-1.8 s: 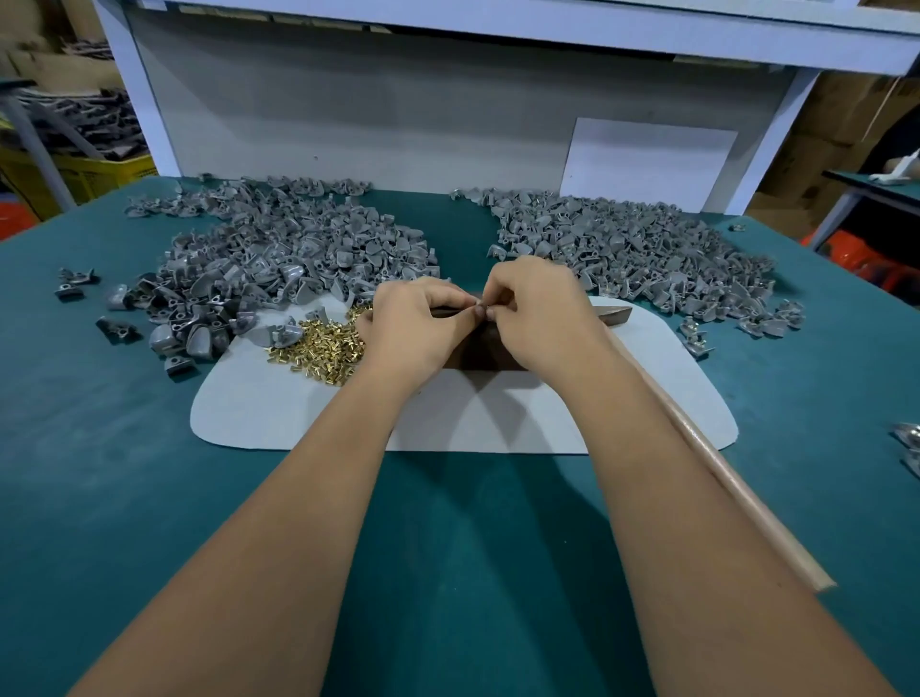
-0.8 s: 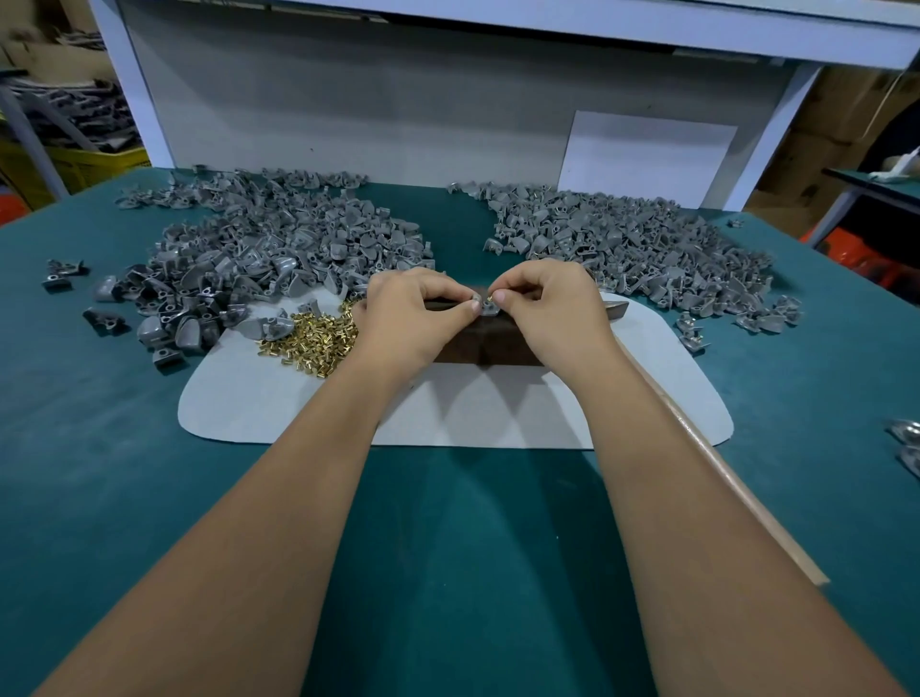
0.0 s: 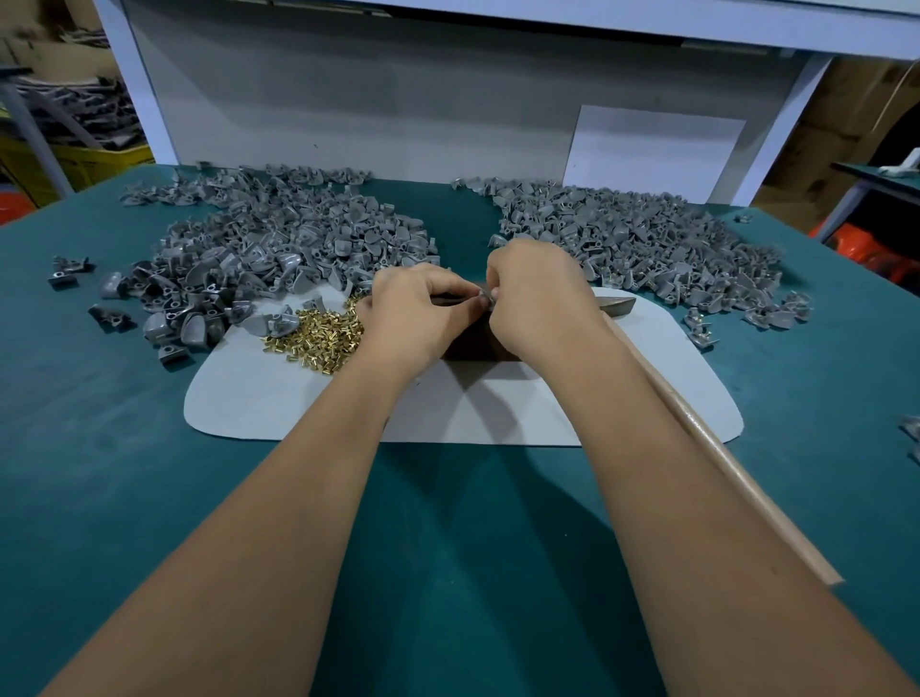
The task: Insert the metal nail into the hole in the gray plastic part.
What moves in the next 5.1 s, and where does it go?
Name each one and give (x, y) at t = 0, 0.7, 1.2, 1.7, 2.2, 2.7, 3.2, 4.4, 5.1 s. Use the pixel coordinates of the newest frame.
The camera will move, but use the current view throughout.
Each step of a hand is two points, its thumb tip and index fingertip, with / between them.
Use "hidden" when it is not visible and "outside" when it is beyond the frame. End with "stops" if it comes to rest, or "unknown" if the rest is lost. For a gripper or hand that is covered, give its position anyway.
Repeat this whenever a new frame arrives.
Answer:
right hand: (500, 286)/(494, 289) (518, 275)/(492, 279) (491, 284)/(492, 294) (497, 288)/(495, 297) (506, 292)/(500, 296) (503, 296)/(495, 296) (543, 274)/(518, 274) (495, 289)/(492, 294) (575, 256)/(547, 262)

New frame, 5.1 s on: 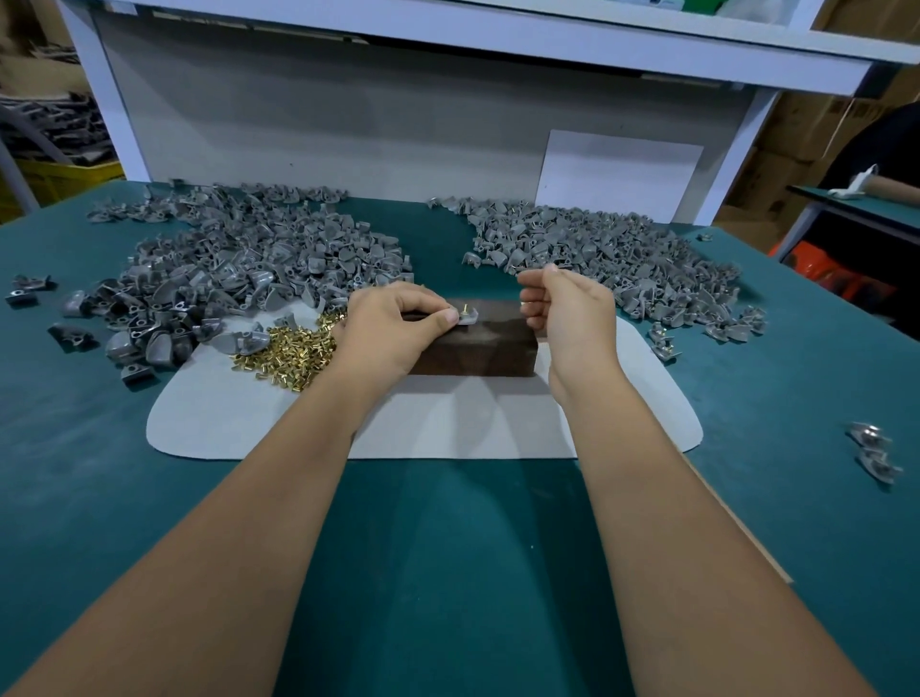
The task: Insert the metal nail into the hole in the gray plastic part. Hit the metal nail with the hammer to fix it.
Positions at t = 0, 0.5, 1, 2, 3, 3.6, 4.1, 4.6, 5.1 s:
wooden-handled hammer: (719, 499) (631, 412) (674, 355) (624, 348) (621, 331) (617, 349) (622, 318) (654, 363) (622, 408)
gray plastic part: (466, 318) (465, 318) (465, 315) (463, 318) (464, 316) (463, 316) (466, 313) (466, 306) (477, 281)
small brass nail: (466, 310) (465, 311) (467, 309) hidden (465, 310) (466, 308) (467, 307) (466, 300) (473, 270)
left hand: (458, 310)/(461, 307) (452, 312)/(453, 308) (453, 310)/(456, 307) (455, 312)/(455, 307) (458, 313)/(456, 307) (458, 308)/(456, 309) (459, 307)/(459, 308) (461, 304)/(462, 301) (463, 284)/(470, 282)
right hand: (543, 273)/(516, 279) (615, 392)/(624, 389) (635, 324)/(638, 331) (573, 325)/(556, 278) (579, 298)/(560, 248) (568, 323)/(546, 277) (580, 319)/(566, 270) (629, 334)/(624, 305) (605, 374)/(617, 396)

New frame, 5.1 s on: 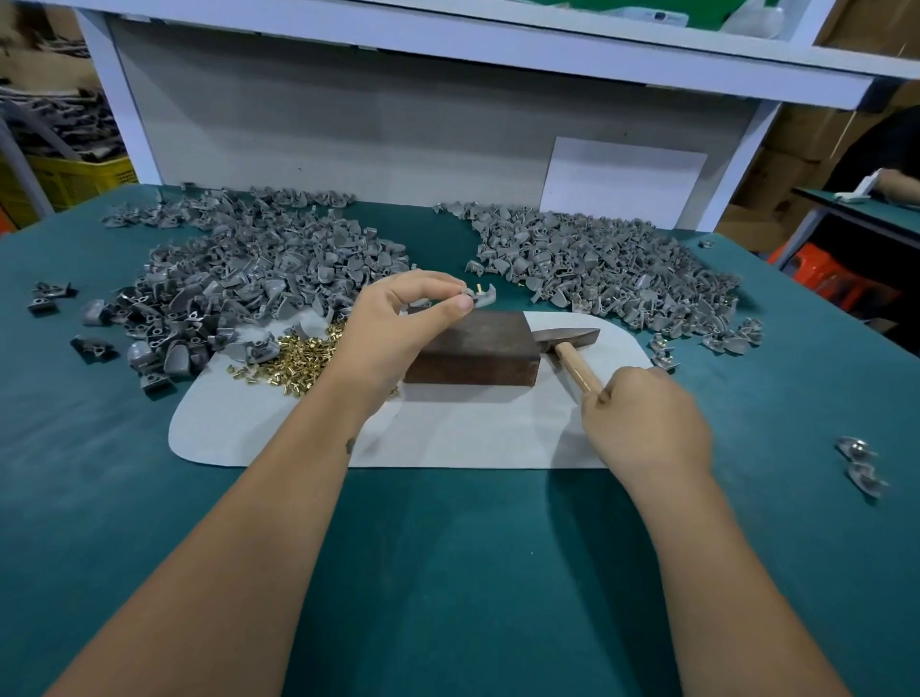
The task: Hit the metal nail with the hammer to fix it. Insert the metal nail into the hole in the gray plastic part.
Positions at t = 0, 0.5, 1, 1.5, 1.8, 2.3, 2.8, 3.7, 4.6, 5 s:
wooden-handled hammer: (618, 423) (619, 422) (635, 388) (620, 355) (632, 333) (626, 372) (624, 349) (618, 430) stops
gray plastic part: (482, 299) (478, 298) (468, 327) (467, 328) (468, 328) (466, 329) (468, 329) (496, 312) (494, 329) (490, 343)
small brass nail: (479, 289) (477, 288) (469, 323) (468, 322) (469, 322) (469, 323) (468, 324) (494, 303) (496, 320) (491, 337)
left hand: (468, 301)/(475, 300) (463, 299)/(473, 301) (457, 329)/(459, 327) (460, 330)/(465, 325) (458, 332)/(460, 324) (460, 327)/(459, 321) (460, 326)/(459, 323) (480, 310)/(490, 312) (480, 324)/(488, 333) (488, 339)/(484, 344)
right hand: (603, 387)/(614, 407) (605, 393)/(618, 395) (594, 333)/(587, 297) (568, 308)/(557, 243) (577, 279)/(565, 212) (553, 316)/(526, 260) (577, 282)/(561, 236) (511, 325)/(501, 302) (490, 335)/(493, 319) (491, 344)/(494, 336)

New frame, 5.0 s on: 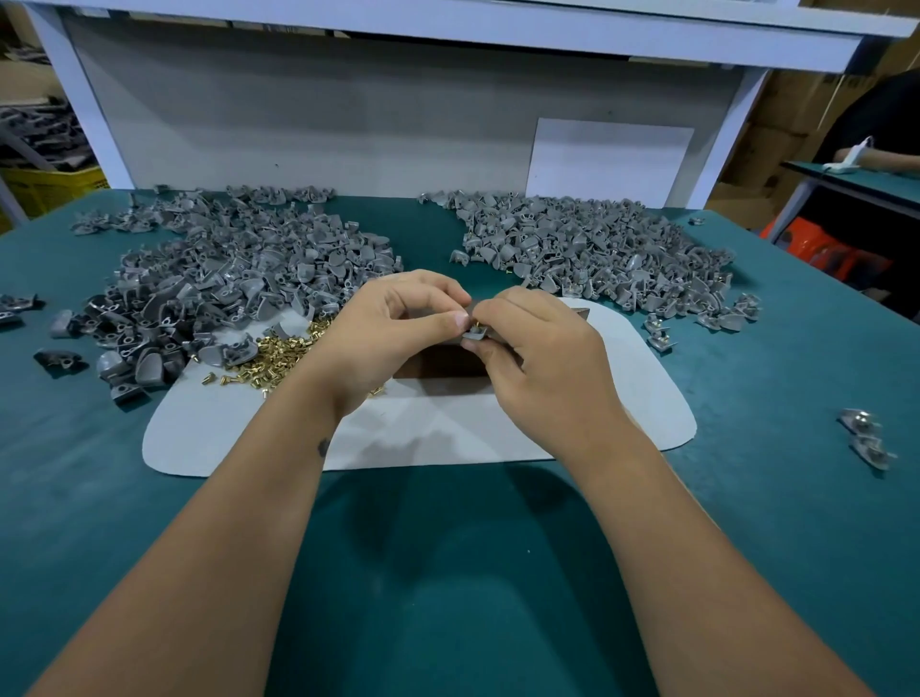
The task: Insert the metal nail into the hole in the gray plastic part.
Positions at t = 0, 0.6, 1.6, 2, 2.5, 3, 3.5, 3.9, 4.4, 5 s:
gray plastic part: (474, 332) (485, 317) (789, 405) stops
gray plastic part: hidden (343, 331) (343, 331) (340, 318) (336, 302) (332, 286) (351, 275) (372, 271) (413, 286) (453, 325)
left hand: (473, 328)/(468, 333) (477, 314)/(482, 316) (481, 321)/(496, 322) (391, 265)/(415, 255) (344, 320)/(349, 296) (344, 289)/(340, 277) (360, 283)/(350, 257) (372, 283)/(367, 256) (406, 288)/(406, 270) (438, 320)/(442, 313)
right hand: (476, 333)/(478, 324) (488, 317)/(479, 318) (839, 386)/(816, 375) (537, 250)/(530, 224) (433, 322)/(423, 293) (321, 387)/(340, 383) (321, 387)/(315, 389) (323, 385)/(326, 384) (465, 293)/(460, 281) (464, 307)/(462, 293)

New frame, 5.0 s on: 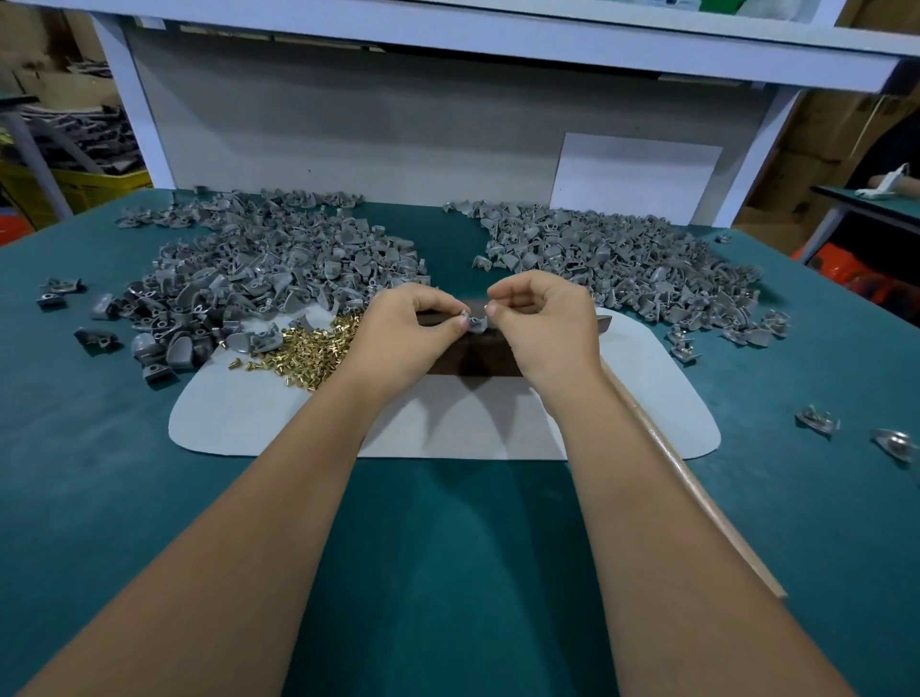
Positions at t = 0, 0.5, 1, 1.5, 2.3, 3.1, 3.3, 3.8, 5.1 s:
gray plastic part: (476, 322) (479, 324) (473, 320) (464, 319) (462, 306) (468, 314) (469, 313) (464, 307) (467, 287)
small brass nail: (486, 306) (482, 317) hidden hidden (460, 297) (462, 298) (462, 298) (464, 299) hidden
left hand: (461, 318)/(465, 312) (463, 319)/(473, 315) (463, 315)/(475, 311) (450, 315)/(459, 306) (443, 297)/(454, 302) (455, 309)/(466, 310) (458, 309)/(467, 310) (452, 300)/(460, 294) (457, 293)/(460, 285)
right hand: (488, 307)/(487, 291) (489, 313)/(493, 278) (484, 316)/(481, 277) (475, 310)/(476, 261) (481, 321)/(471, 276) (465, 308)/(471, 313) (468, 309)/(472, 314) (481, 298)/(469, 294) (478, 296)/(475, 300)

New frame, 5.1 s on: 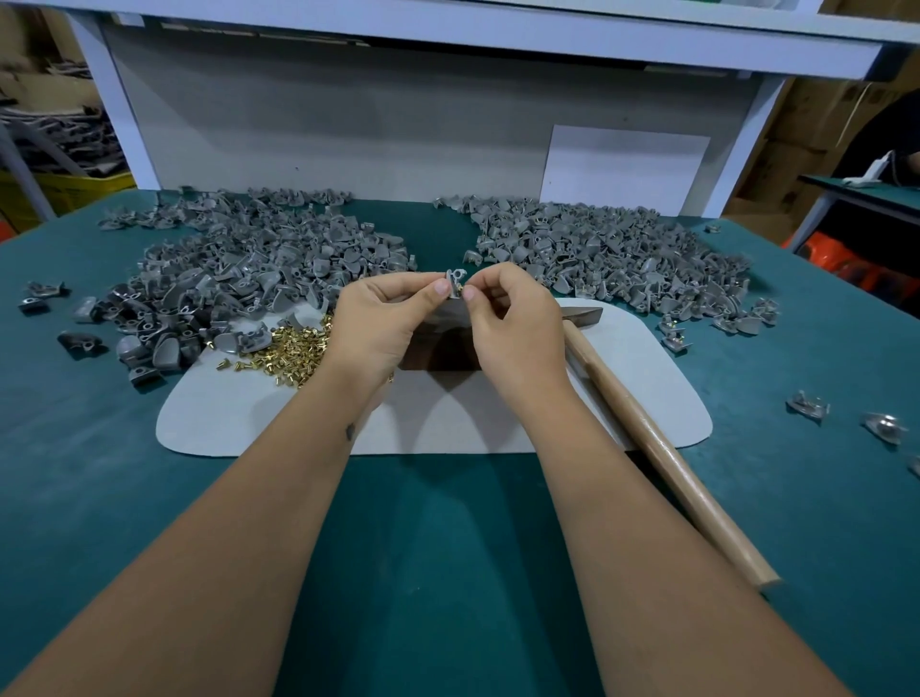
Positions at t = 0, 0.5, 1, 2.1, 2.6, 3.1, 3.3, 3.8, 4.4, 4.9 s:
gray plastic part: (456, 280) (464, 286) (464, 282) (458, 300) (465, 318) (464, 316) (461, 315) (465, 313) (469, 316) (461, 316)
left hand: (447, 287)/(450, 278) (461, 311)/(460, 290) (459, 306)/(461, 284) (442, 289)/(446, 291) (456, 307)/(457, 300) (459, 307)/(458, 310) (456, 308)/(460, 305) (458, 308)/(460, 310) stops
right hand: (468, 290)/(465, 294) (471, 295)/(467, 298) (467, 289)/(463, 296) (489, 289)/(464, 283) (472, 299)/(471, 306) (474, 299)/(470, 308) (475, 298)/(471, 308) (481, 297)/(469, 306) (514, 290)/(491, 274) (468, 302)/(467, 305)

